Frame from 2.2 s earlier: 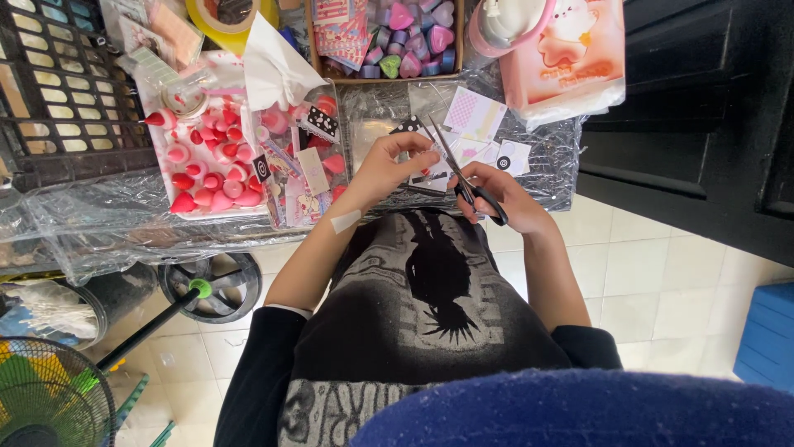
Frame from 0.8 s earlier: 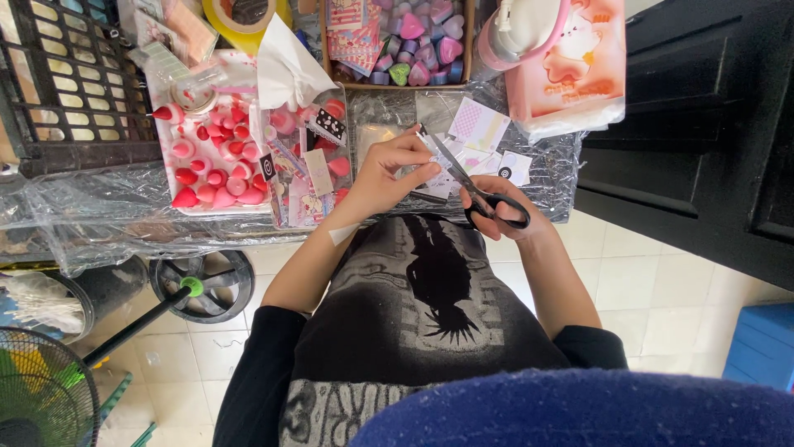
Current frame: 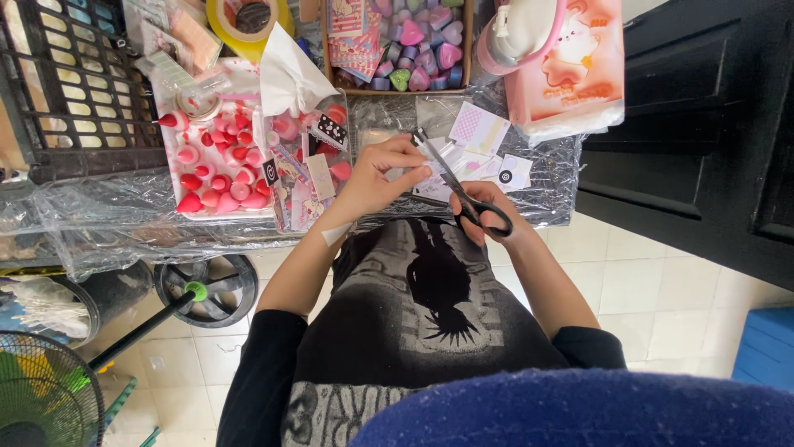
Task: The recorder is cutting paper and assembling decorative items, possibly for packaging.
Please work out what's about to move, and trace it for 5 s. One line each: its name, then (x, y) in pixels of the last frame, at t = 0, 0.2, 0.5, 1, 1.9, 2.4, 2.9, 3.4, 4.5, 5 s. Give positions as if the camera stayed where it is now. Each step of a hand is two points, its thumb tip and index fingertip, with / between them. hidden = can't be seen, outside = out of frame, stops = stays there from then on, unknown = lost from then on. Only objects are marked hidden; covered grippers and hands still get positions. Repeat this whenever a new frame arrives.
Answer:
black-handled scissors: (458, 189) (519, 169) (464, 167) (464, 172) (498, 156) stops
long lavender lace ribbon: (426, 161) (438, 171) (424, 169) (421, 152) (355, 121) (332, 103) (345, 63) (373, 22) (450, 49) (450, 49)
left hand: (424, 176)/(428, 167) (402, 165)/(406, 155) (413, 168)/(417, 160) (395, 138)/(402, 133) (190, 55)/(198, 42) (153, 33)/(173, 28) (250, 69)/(260, 67) (393, 88)/(401, 84) (362, 124)/(360, 116) (440, 168)/(441, 163)
right hand: (493, 217)/(458, 213) (547, 199)/(495, 188) (432, 195)/(448, 160) (442, 194)/(456, 167) (499, 175)/(506, 153) (430, 188)/(434, 176) (360, 50)/(344, 41) outside (435, 94)/(439, 79) (441, 174)/(443, 164)

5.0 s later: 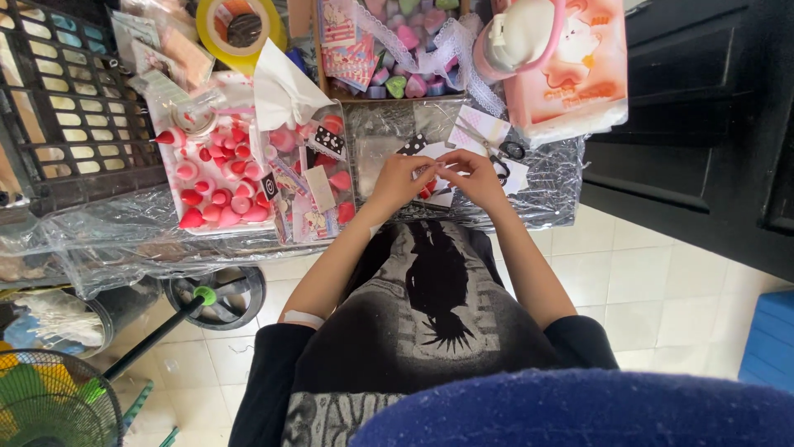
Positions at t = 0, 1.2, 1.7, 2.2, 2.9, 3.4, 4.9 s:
short lavender lace piece: (437, 168) (434, 177) (440, 173) (438, 160) (437, 152) (423, 149) (428, 174)
left hand: (436, 169)/(437, 164) (423, 186)/(424, 179) (437, 171)/(440, 164) (430, 161)/(431, 159) (429, 155)/(430, 150) (408, 146)/(411, 140) (419, 162)/(417, 157)

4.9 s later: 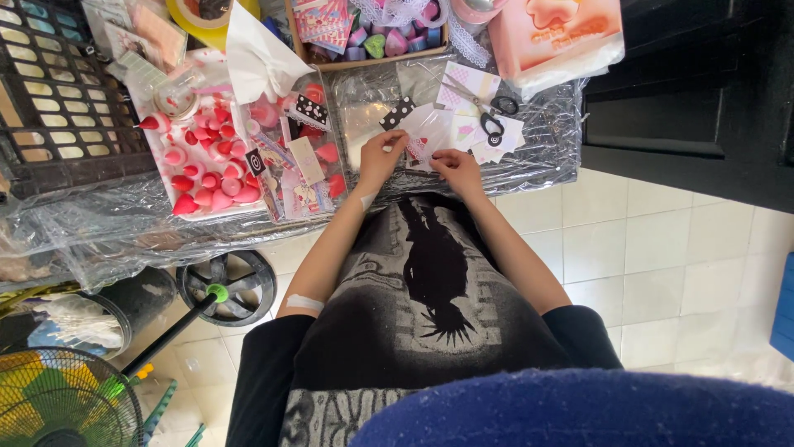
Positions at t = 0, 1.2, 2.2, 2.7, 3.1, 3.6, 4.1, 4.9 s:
long lavender lace ribbon: (428, 15) (428, 15) (428, 15) (428, 15) (428, 15) (428, 15) outside (420, 2)
short lavender lace piece: (418, 150) (420, 156) (415, 155) (416, 154) (412, 129) (406, 40) (371, 19) (375, 44)
left hand: (407, 139)/(405, 133) (403, 151)/(401, 147) (398, 150)/(397, 150) (397, 152)/(396, 151) (411, 147)/(401, 127) (335, 6)/(336, 10) outside (347, 51)/(338, 47)
right hand: (431, 165)/(434, 155) (436, 155)/(439, 155) (431, 152)/(434, 150) (433, 152)/(438, 149) (415, 122)/(417, 117) (401, 54)/(402, 46) (386, 35)/(387, 24) (410, 38)/(410, 31)

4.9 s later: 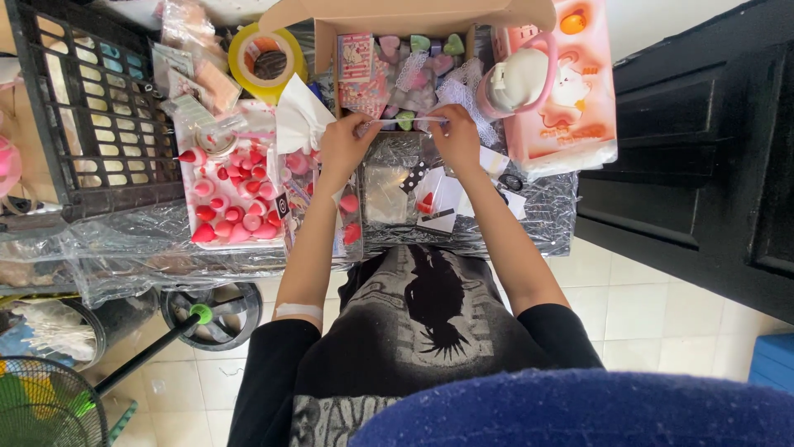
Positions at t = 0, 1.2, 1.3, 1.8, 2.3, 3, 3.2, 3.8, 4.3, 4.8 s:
long lavender lace ribbon: (449, 99) (462, 128) (465, 128) (470, 134) (480, 131) (479, 129) (480, 133) (481, 138) stops
short lavender lace piece: (402, 120) (429, 180) (438, 186) (442, 191) (457, 160) (446, 183) (425, 183) (426, 188) (431, 184) (431, 175)
left hand: (378, 123)/(370, 119) (415, 185)/(413, 179) (422, 190)/(423, 184) (426, 193)/(423, 189) (422, 106)/(413, 101) (434, 142)/(437, 136) (425, 171)/(435, 165) (422, 181)/(430, 177) stops
right hand: (431, 119)/(432, 115) (444, 186)/(448, 186) (457, 192)/(458, 194) (462, 193)/(464, 193) (477, 171)/(482, 167) (460, 183)/(458, 175) (436, 189)/(435, 184) (431, 185)/(434, 180) (439, 180)/(448, 164) (428, 182)/(433, 169)

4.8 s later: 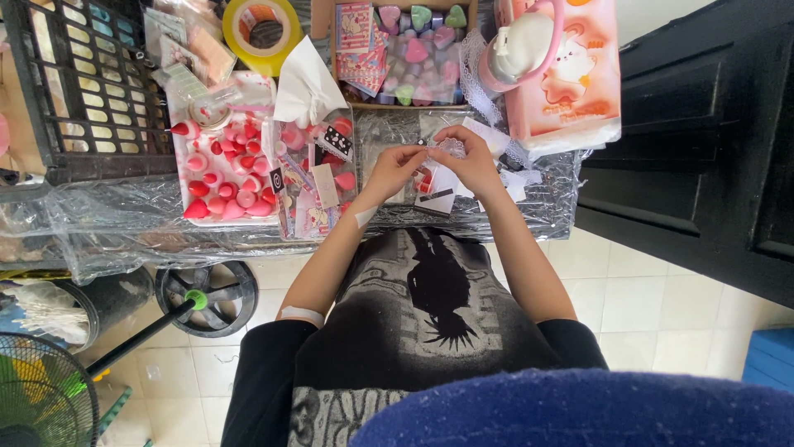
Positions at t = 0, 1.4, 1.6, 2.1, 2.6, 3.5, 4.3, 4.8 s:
left hand: (424, 155)/(431, 152) (420, 164)/(424, 152) (417, 166)/(421, 157) (416, 163)/(417, 157) (416, 163)/(417, 158) (416, 165)/(415, 163) (411, 163)/(413, 156) (410, 160)/(412, 156)
right hand: (431, 155)/(437, 142) (446, 152)/(450, 141) (453, 160)/(452, 141) (457, 150)/(462, 138) (452, 158)/(454, 151) stops

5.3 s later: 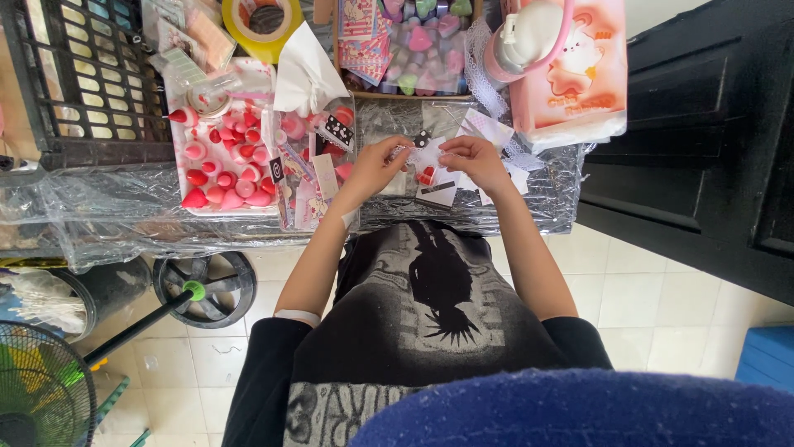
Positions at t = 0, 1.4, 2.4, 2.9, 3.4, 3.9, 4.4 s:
black-handled scissors: (489, 145) (489, 145) (489, 145) (489, 145) (491, 150) (495, 153) (493, 195)
left hand: (409, 153)/(412, 146) (439, 168)/(433, 153) (415, 157)/(415, 156) (416, 156)/(417, 156) (413, 153)/(415, 151) (411, 152)/(413, 149) (415, 146)/(417, 144)
right hand: (444, 161)/(441, 150) (440, 162)/(440, 158) (514, 187)/(520, 185) (492, 185)/(512, 177) (494, 177)/(508, 165) (505, 175)/(513, 151) (515, 216)/(503, 195)

